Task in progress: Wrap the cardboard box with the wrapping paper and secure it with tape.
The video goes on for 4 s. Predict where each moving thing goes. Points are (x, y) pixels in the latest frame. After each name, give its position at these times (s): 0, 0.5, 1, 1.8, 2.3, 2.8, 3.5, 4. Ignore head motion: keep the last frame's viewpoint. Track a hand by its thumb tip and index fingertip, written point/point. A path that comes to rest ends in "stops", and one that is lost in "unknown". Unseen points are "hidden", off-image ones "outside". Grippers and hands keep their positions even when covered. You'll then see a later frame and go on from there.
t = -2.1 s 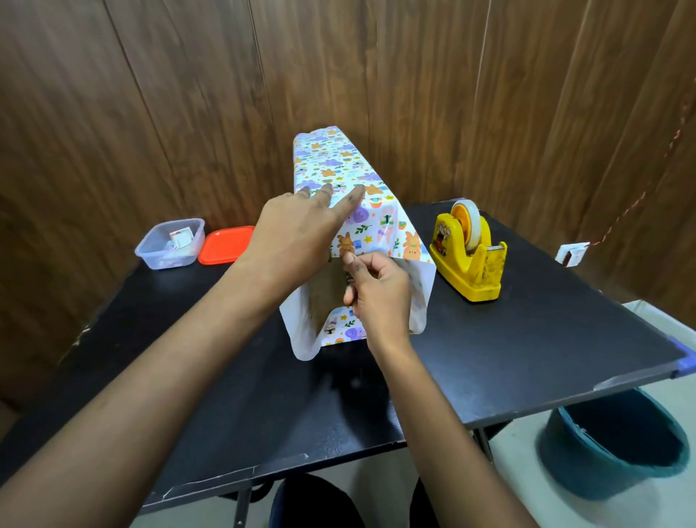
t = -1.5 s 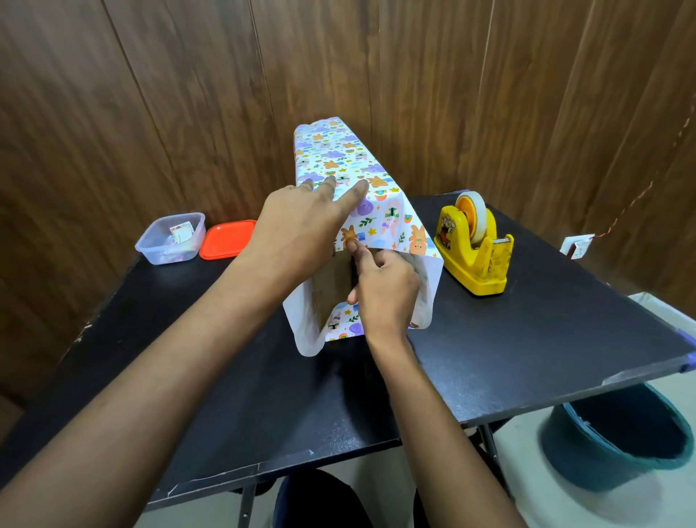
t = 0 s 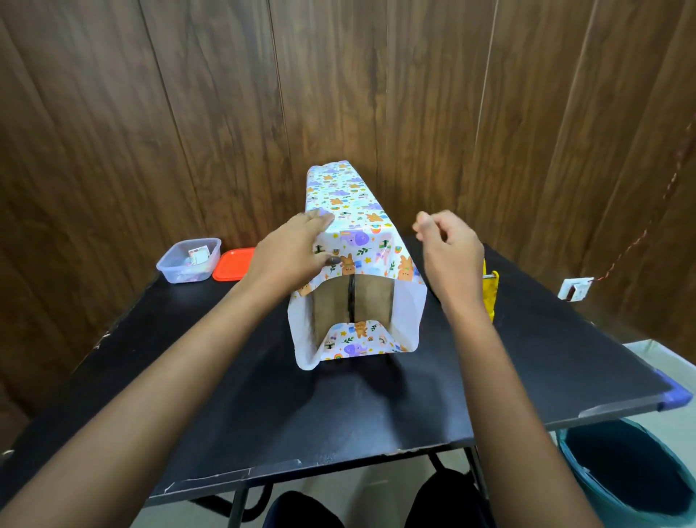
cardboard box in patterned wrapping paper: (350, 253) (302, 260) (347, 282) (348, 278) stops
left hand: (336, 252)/(332, 204) (260, 267)/(256, 229) (304, 337)/(301, 321) (302, 295)/(306, 305) (316, 304)/(315, 307) (312, 302)/(313, 310) (322, 314)/(323, 313) (317, 320)/(320, 330)
right hand: (424, 217)/(417, 241) (366, 298)/(355, 308) (403, 257)/(405, 263) (406, 271)/(401, 293) (402, 283)/(404, 291) (400, 295)/(397, 299) (402, 306)/(404, 312) (399, 309)/(398, 318)

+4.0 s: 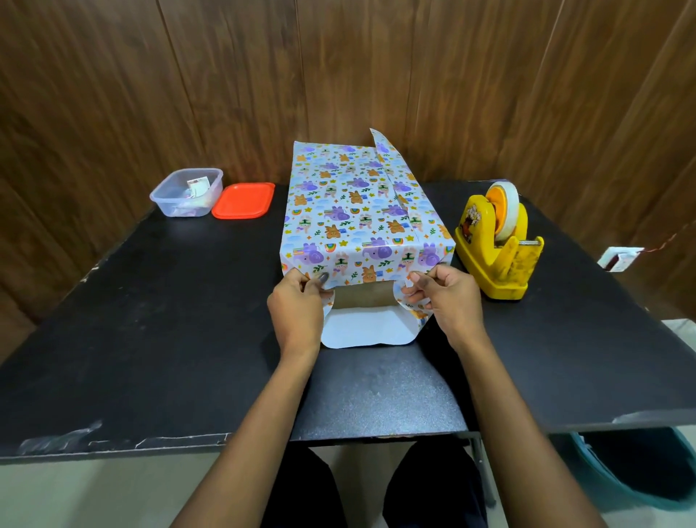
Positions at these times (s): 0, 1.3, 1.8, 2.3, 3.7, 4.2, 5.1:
piece of clear tape: hidden hidden hidden hidden (524, 261) (412, 283) (419, 280)
left hand: (316, 277)/(319, 289) (341, 259)/(405, 266) (341, 260)/(410, 269) (335, 253)/(392, 262) (336, 256)/(412, 264) (332, 259)/(412, 266) (338, 263)/(413, 265)
right hand: (413, 273)/(411, 284) (407, 271)/(423, 295) (532, 198)/(535, 213) (504, 230)/(526, 226) (515, 262)/(501, 271) (414, 288)/(405, 280) (414, 271)/(449, 285)

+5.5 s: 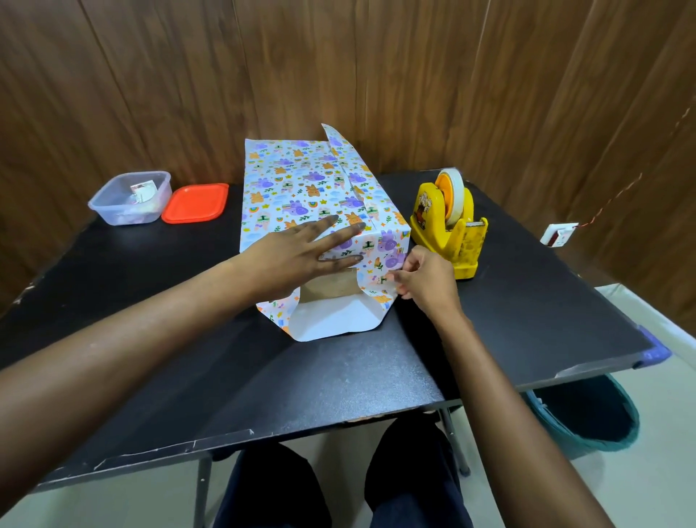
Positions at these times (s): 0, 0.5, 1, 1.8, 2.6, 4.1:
piece of clear tape: hidden hidden (470, 217) (467, 244) (295, 276) hidden
left hand: (299, 258)/(373, 255) (292, 254)/(375, 236) (292, 256)/(359, 222) (293, 267)/(316, 213) (267, 259)/(322, 217) (264, 219)/(262, 202)
right hand: (389, 273)/(409, 272) (459, 207)/(476, 206) (467, 219)/(470, 242) (462, 241)/(456, 253) (295, 275)/(289, 286) (417, 230)/(384, 252)

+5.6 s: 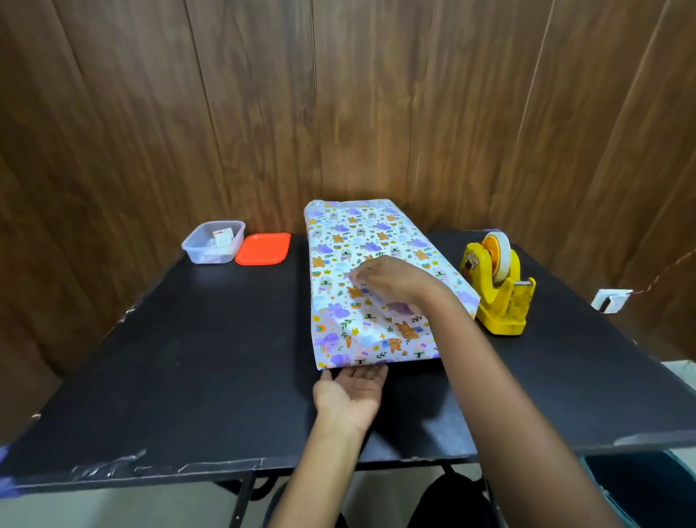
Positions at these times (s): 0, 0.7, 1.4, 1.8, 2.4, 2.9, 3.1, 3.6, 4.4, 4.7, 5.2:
cardboard box in patterned wrapping paper: (375, 278) (368, 270) (364, 268) (365, 267) (366, 268) (365, 265) (364, 265) (364, 266) (366, 267) stops
left hand: (334, 354)/(365, 336) (322, 291)/(323, 297) (298, 283)/(304, 291) (320, 301)/(312, 302) (326, 320)/(324, 326) (323, 316)/(301, 313) (321, 316)/(285, 278) (334, 309)/(387, 300) (326, 310)/(381, 302) (329, 308)/(384, 301) (328, 310)/(389, 300)
right hand: (358, 274)/(351, 280) (440, 285)/(429, 319) (426, 280)/(424, 300) (417, 288)/(418, 295) (409, 310)/(408, 312) (408, 319)/(405, 325) (407, 318)/(407, 326) (406, 314)/(412, 334) (515, 260)/(528, 274) (506, 265)/(513, 261) (516, 276)/(516, 294)

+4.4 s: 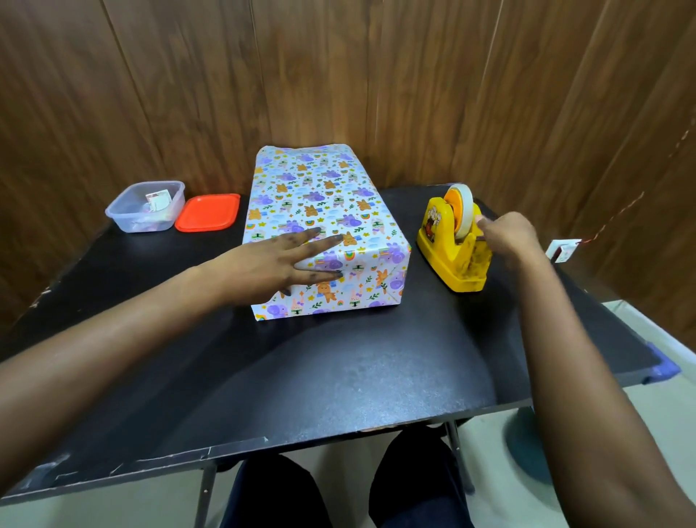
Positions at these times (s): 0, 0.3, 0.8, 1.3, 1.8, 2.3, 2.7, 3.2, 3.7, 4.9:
piece of clear tape: hidden hidden (479, 233) (483, 239) (462, 255) (337, 287) (334, 289) hidden hidden hidden
right hand: (478, 215)/(490, 229) (469, 220)/(476, 216) (479, 232)/(479, 251) (482, 236)/(468, 254) (458, 250)/(452, 266) (332, 281)/(327, 297) (331, 284)/(334, 304) (489, 207)/(497, 214) (467, 224)/(484, 222) (390, 292)/(400, 306)

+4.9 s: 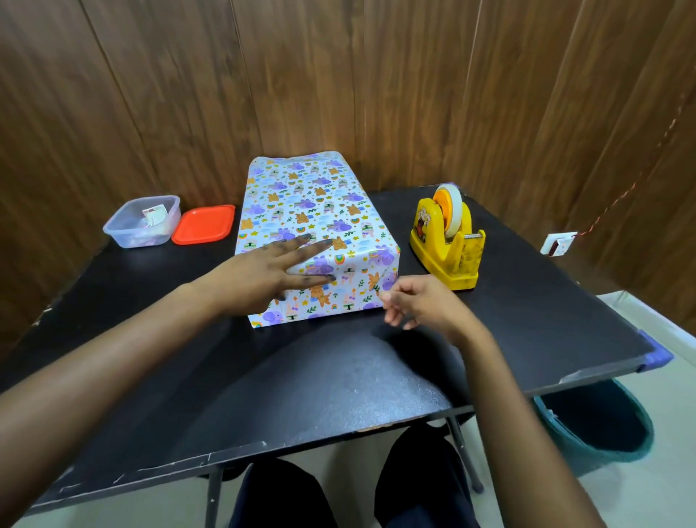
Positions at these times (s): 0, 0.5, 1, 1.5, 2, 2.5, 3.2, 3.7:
piece of clear tape: hidden hidden hidden hidden (471, 234) (471, 242) (272, 299) (267, 303)
left hand: (278, 292)/(338, 271) (275, 292)/(330, 270) (279, 294)/(338, 270) (278, 286)/(296, 239) (278, 286)/(295, 241) stops
right hand: (382, 294)/(391, 307) (372, 273)/(389, 290) (432, 238)/(441, 254) (460, 224)/(475, 221) (470, 231)/(469, 249) (465, 243)/(456, 252) (272, 296)/(265, 302) (266, 297)/(273, 320)

